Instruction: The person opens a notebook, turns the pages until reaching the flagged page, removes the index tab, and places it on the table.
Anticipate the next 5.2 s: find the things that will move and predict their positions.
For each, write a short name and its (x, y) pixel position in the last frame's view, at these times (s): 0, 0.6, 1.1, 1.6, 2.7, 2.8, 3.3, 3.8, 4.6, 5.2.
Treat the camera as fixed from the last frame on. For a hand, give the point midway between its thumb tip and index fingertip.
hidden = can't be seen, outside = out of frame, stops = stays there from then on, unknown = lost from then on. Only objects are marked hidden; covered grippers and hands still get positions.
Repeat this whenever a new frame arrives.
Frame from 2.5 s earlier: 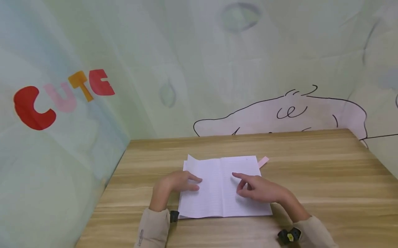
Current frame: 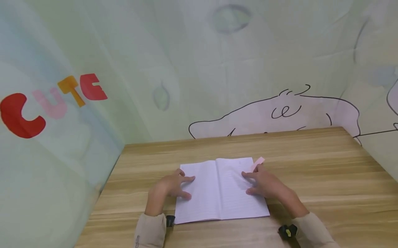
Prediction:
left hand: (186, 186) (186, 185) (186, 186) (186, 187) (190, 172) (191, 168) (189, 155) (190, 162) (185, 179) (183, 189)
right hand: (236, 182) (237, 178) (237, 177) (237, 170) (220, 178) (219, 179) (213, 190) (215, 203) (222, 206) (226, 199)

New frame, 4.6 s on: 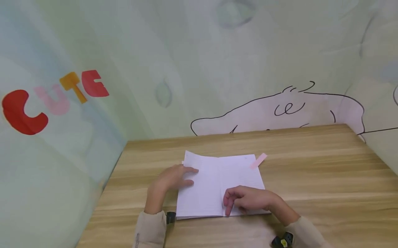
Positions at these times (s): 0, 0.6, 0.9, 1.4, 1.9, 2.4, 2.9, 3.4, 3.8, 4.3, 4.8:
left hand: (187, 176) (185, 186) stops
right hand: (224, 204) (228, 197) (233, 192) (240, 183) (244, 166) (249, 161) (248, 162) (247, 162) (247, 164) (250, 166) (257, 163)

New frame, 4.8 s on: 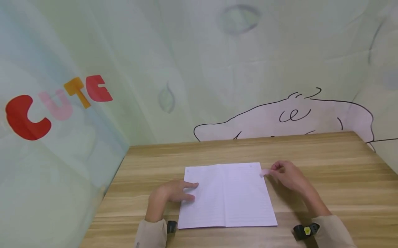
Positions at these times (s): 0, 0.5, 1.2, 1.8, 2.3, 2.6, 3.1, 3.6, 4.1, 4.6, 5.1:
pink index tab: (266, 172) (276, 177) (281, 181) (285, 183) (288, 186) stops
right hand: (261, 170) (270, 176) (277, 179) (275, 181) (273, 179) (270, 178) (271, 182) (270, 180) (272, 177) stops

